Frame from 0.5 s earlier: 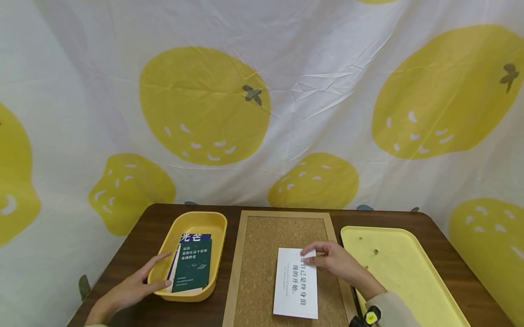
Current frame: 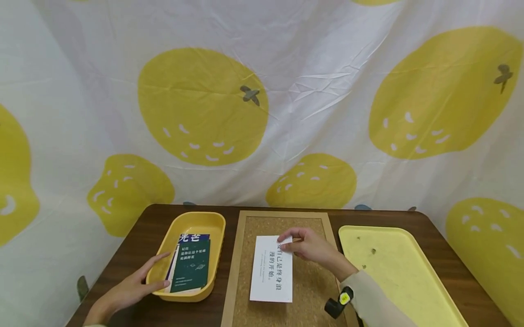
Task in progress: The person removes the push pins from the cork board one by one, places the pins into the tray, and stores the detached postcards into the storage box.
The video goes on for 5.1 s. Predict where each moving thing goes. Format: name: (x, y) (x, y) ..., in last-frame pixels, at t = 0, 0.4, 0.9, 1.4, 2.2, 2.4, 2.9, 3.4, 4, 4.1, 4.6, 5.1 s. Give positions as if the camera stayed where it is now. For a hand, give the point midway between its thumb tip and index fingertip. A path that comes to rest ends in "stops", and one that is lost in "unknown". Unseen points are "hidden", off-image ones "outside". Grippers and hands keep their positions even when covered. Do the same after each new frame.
white postcard with gray Chinese text: (273, 268) (257, 261) (242, 251) (228, 245) (212, 249) (209, 250) (204, 257) (196, 262) (194, 261) (194, 261) (192, 269) (192, 269)
right hand: (281, 240) (266, 234) (255, 226) (244, 223) (229, 225) (227, 227) (219, 232) (213, 239) stops

